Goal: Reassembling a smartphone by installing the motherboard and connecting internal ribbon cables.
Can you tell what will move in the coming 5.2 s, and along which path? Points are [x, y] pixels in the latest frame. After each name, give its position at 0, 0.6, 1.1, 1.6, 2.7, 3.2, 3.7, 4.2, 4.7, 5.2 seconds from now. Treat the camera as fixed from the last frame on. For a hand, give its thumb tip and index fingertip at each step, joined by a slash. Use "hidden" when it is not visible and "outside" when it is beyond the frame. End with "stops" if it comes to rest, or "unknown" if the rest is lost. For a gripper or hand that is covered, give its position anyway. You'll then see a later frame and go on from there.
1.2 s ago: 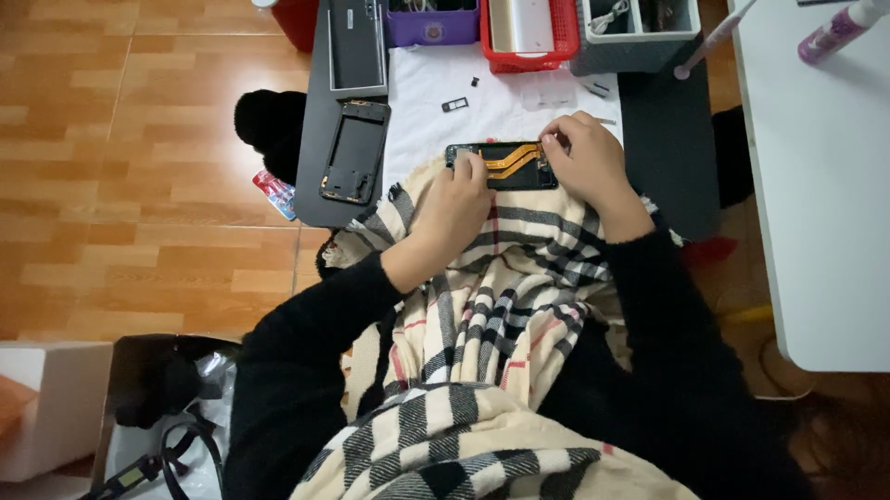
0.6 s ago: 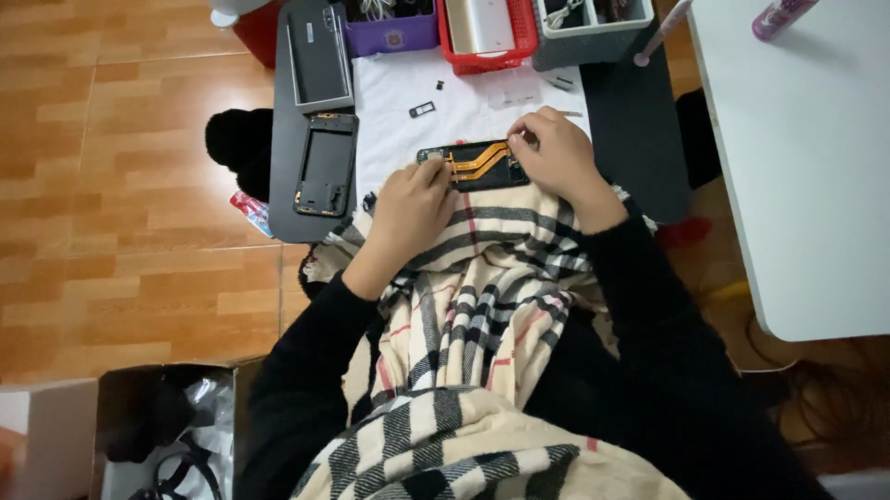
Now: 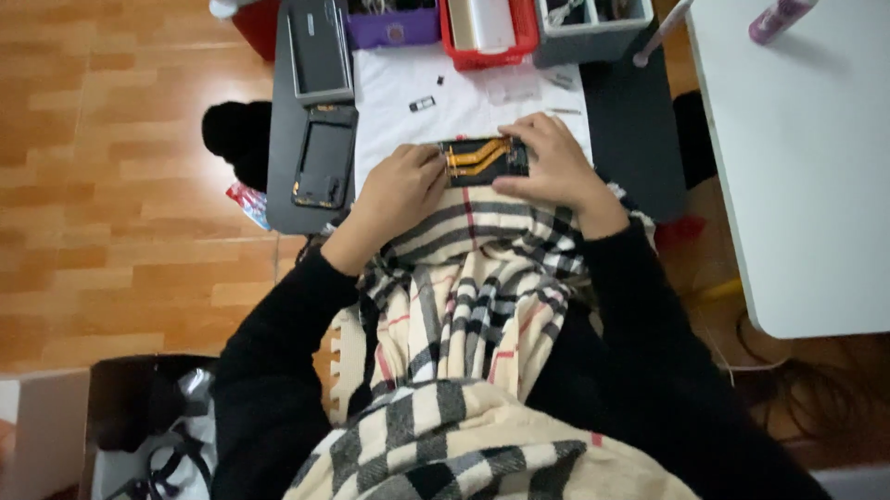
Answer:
orange ribbon cable: [477, 153] [480, 152] [480, 152] [464, 158] hidden [451, 165] hidden hidden hidden hidden
right hand: [489, 189]/[502, 133] [510, 150]/[506, 141] [517, 150]/[511, 148] [483, 165]/[474, 149] [465, 156]/[453, 167] [460, 154]/[449, 159] [451, 158]/[453, 165] [452, 160]/[455, 169] [458, 162]/[447, 163] [448, 164]/[448, 158]

